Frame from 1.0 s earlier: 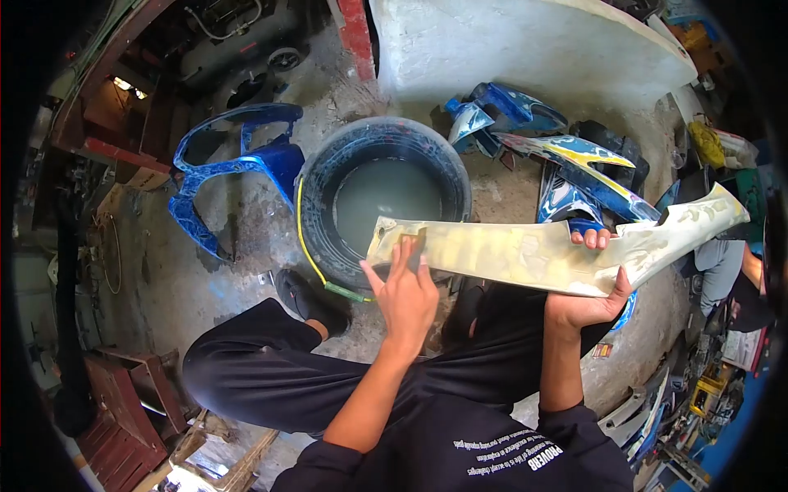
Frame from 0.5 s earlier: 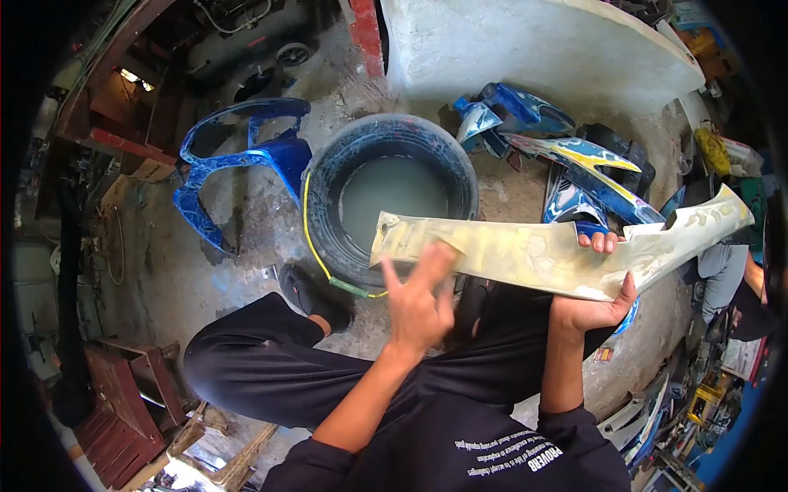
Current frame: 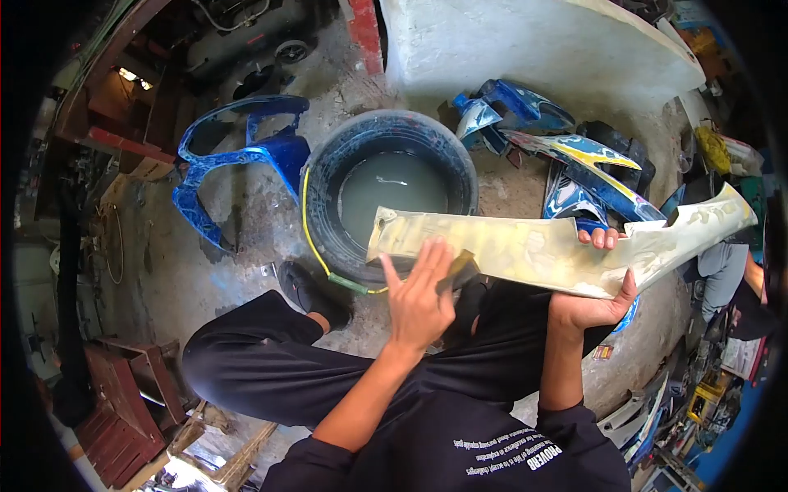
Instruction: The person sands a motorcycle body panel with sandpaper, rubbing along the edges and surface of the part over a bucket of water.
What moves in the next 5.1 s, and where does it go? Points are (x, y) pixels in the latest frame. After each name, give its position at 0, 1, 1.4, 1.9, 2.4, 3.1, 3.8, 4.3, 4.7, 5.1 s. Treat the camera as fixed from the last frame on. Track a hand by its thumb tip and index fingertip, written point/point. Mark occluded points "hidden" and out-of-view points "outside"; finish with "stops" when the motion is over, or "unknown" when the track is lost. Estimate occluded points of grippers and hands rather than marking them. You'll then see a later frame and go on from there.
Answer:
long cream motorcycle body panel: (566, 255) (548, 257) (548, 257) (551, 257) stops
small brown piece of sandpaper: (456, 268) (404, 248) (421, 259) (413, 259) (402, 258) (391, 248) (414, 263) (383, 250) (355, 248) (373, 255)
left hand: (438, 270)/(441, 244) (407, 274)/(406, 251) (429, 290)/(428, 256) (425, 284)/(425, 284) (415, 276)/(411, 261) (417, 272)/(412, 285) (420, 270)/(415, 288) (400, 265)/(393, 251) (375, 254)/(368, 241) (393, 270)/(378, 246)

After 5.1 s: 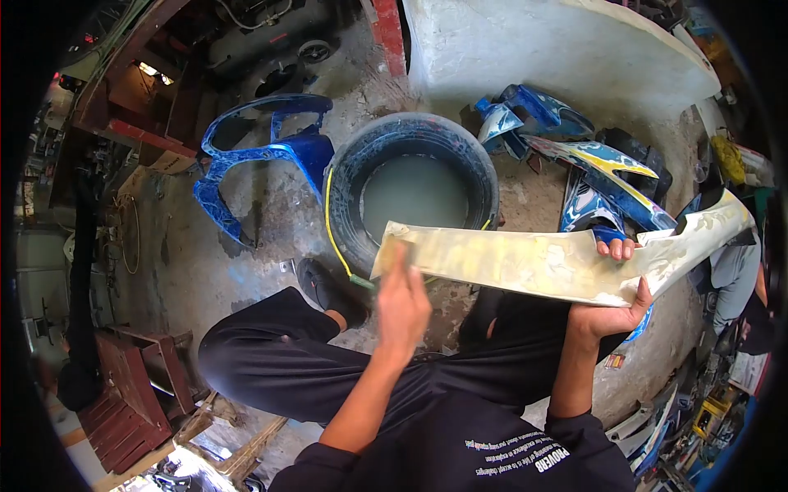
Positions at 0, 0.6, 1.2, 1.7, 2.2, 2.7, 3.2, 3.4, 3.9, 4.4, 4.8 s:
small brown piece of sandpaper: (395, 255) (404, 263) (373, 265) (378, 260) (431, 262) (421, 262) (416, 258) (423, 257) (464, 256) (478, 253) (449, 234)
left hand: (414, 270)/(401, 246) (412, 277)/(398, 257) (393, 278)/(380, 256) (405, 276)/(392, 251) (446, 295)/(438, 263) (442, 290)/(422, 261) (433, 276)/(421, 249) (438, 276)/(426, 248) (467, 281)/(456, 251) (487, 285)/(482, 248) (461, 260)/(453, 226)

